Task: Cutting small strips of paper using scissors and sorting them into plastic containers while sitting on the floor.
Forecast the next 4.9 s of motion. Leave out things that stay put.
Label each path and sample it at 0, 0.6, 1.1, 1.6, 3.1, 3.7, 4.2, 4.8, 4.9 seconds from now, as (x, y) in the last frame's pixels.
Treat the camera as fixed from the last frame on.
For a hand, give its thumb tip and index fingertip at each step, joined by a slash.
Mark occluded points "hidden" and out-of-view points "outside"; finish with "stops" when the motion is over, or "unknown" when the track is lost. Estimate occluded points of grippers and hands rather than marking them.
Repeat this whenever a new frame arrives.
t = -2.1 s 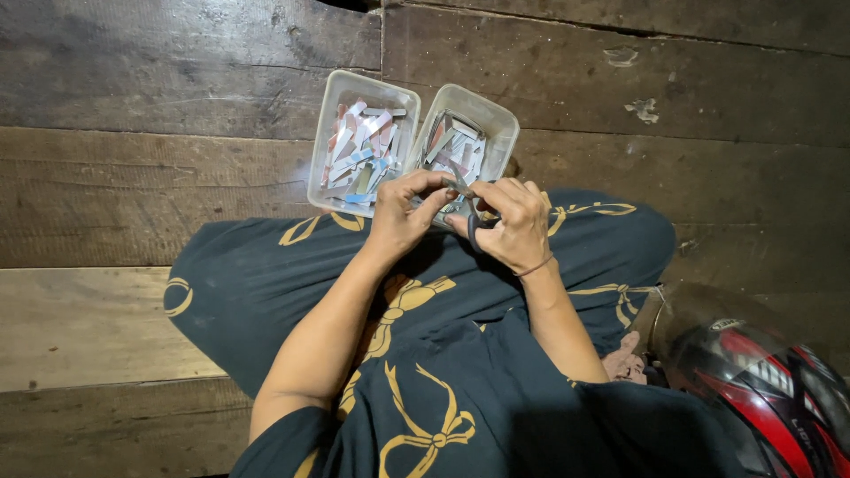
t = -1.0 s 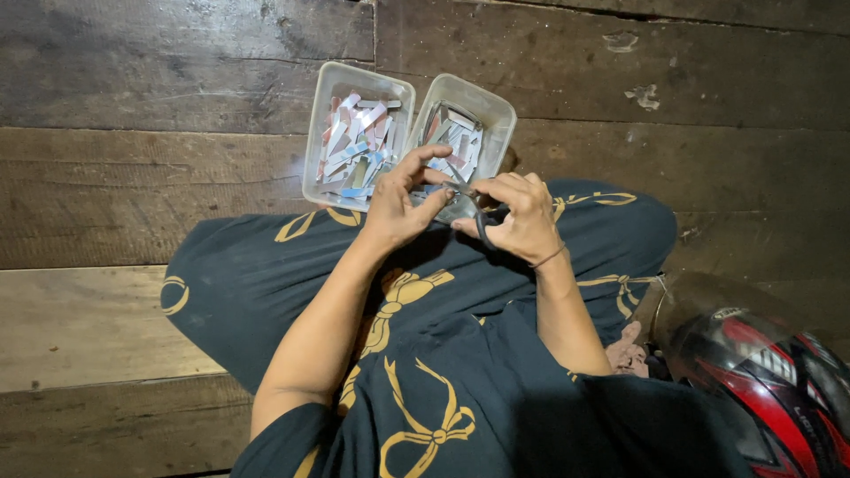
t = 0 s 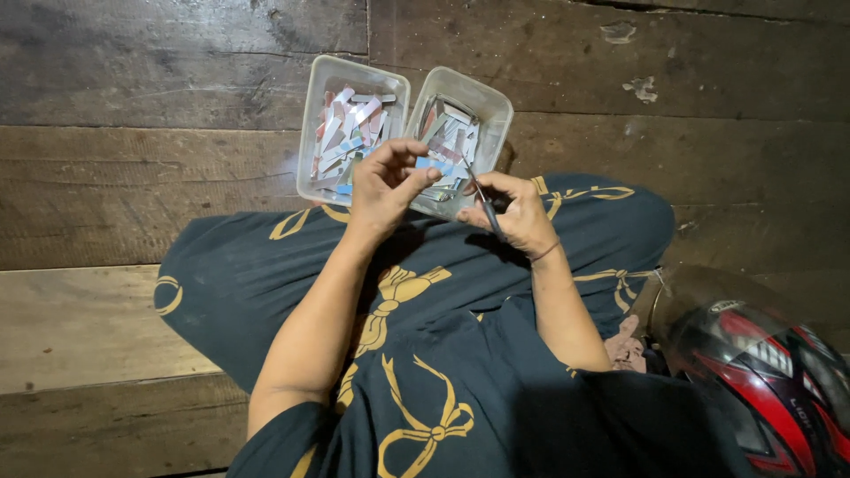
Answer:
black-handled scissors: (482, 198) (482, 189) (466, 192) (465, 193) (468, 202) (510, 182) (513, 188) (520, 189) (520, 180)
small blue paper strip: (432, 163) (423, 159) (441, 173) (440, 173) (432, 186) hidden hidden hidden hidden
left hand: (439, 170)/(423, 147) (436, 163)/(429, 147) (446, 178)/(437, 146) (442, 180)/(434, 150) (442, 194)/(439, 157) (392, 153)/(393, 139) (452, 152)/(453, 152) (442, 183)/(448, 169) (439, 174)/(448, 157)
right hand: (453, 216)/(460, 191) (453, 211)/(464, 187) (442, 210)/(464, 185) (442, 213)/(464, 187) (448, 219)/(469, 192) (487, 189)/(508, 169) (486, 197)/(507, 175) (496, 195)/(513, 173) (498, 191)/(517, 169)

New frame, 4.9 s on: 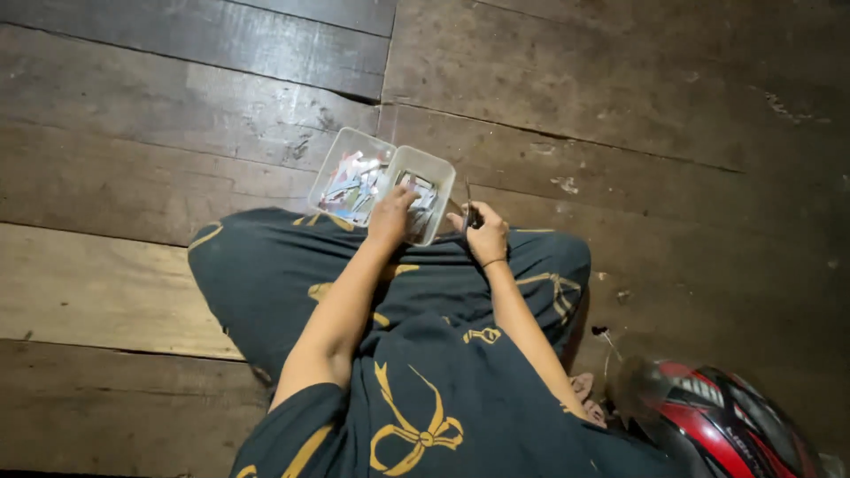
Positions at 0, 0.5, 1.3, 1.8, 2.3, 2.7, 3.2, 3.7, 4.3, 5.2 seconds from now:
black-handled scissors: (467, 212) (462, 227) (445, 228) (444, 225) (428, 218) (422, 217) (422, 218) (423, 218) (435, 218) (430, 228)
left hand: (412, 212)/(419, 200) (408, 200)/(410, 185) (420, 208)/(399, 176) (412, 202)/(406, 190) (406, 204)/(403, 196) (410, 206)/(411, 200) (412, 205)/(414, 202) (413, 207)/(413, 206) (412, 204)/(409, 182) (414, 213)/(409, 189)
right hand: (451, 218)/(465, 205) (444, 229)/(457, 217) (426, 234)/(436, 221) (422, 231)/(431, 217) (414, 228)/(427, 210) (407, 228)/(424, 209) (408, 231)/(423, 212) (405, 228)/(422, 215) (419, 230)/(432, 214) (417, 241)/(431, 225)

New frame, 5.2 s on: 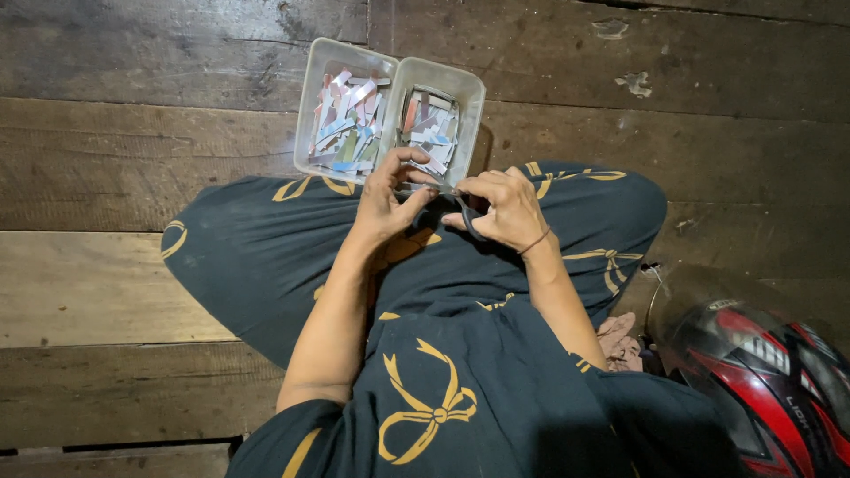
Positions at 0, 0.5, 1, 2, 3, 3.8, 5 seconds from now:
small grey-white paper strip: (428, 187) (416, 164) (414, 162) (430, 178) (425, 186) stops
left hand: (437, 189)/(427, 158) (416, 166)/(399, 151) (413, 163)/(407, 150) (426, 178)/(414, 156) (432, 186)/(423, 158) stops

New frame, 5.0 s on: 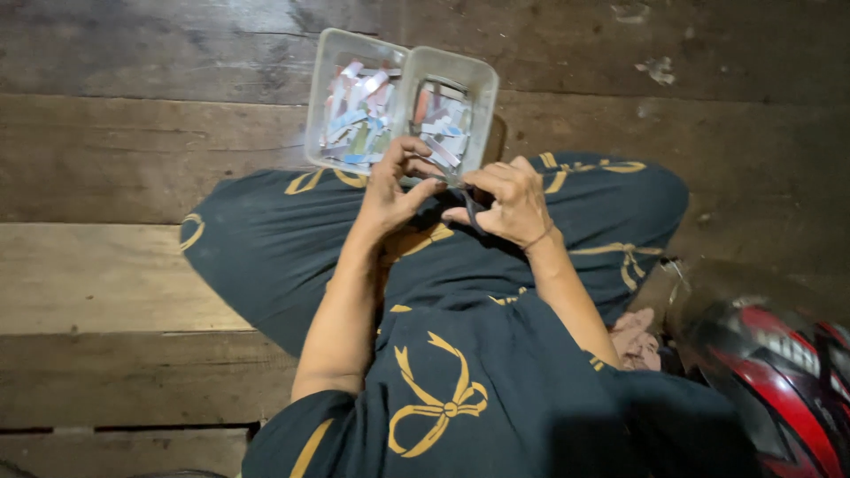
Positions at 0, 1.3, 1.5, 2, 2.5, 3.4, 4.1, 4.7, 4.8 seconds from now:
black-handled scissors: (465, 195) (487, 162) stops
left hand: (440, 180)/(429, 150) (439, 144)/(446, 143) (441, 145)/(450, 144) (429, 150)/(451, 124) (433, 151)/(454, 136) (435, 150)/(452, 137) (434, 150)/(452, 139) (442, 148)/(454, 145) (445, 149)/(457, 144)
right hand: (444, 215)/(464, 186) (460, 175)/(478, 155) (460, 177)/(481, 153) (462, 174)/(477, 156) stops

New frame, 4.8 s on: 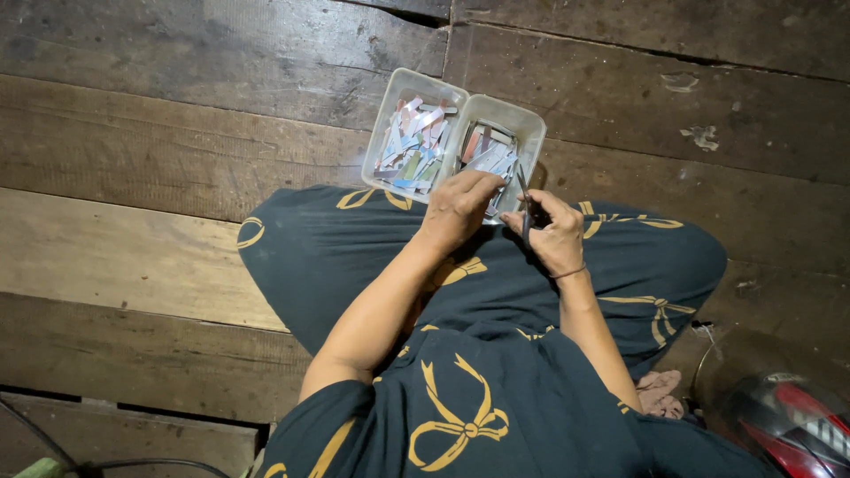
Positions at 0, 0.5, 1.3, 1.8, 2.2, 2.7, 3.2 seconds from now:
black-handled scissors: (526, 203) (529, 203) (515, 211) (506, 213) (505, 214) (506, 211) (510, 218)
small pale paper strip: hidden (494, 183) (488, 189) (489, 195) (489, 197) stops
left hand: (492, 186)/(504, 184) (495, 187)/(502, 175) (488, 193)/(479, 165) (489, 199)/(477, 168) (488, 202)/(477, 173) (490, 200)/(476, 178) (492, 202)/(483, 172)
right hand: (504, 212)/(520, 199) (507, 213)/(531, 193) (492, 223)/(518, 199) (483, 229)/(507, 203) (485, 225)/(506, 204) (492, 217)/(503, 206) (489, 233)/(512, 210)

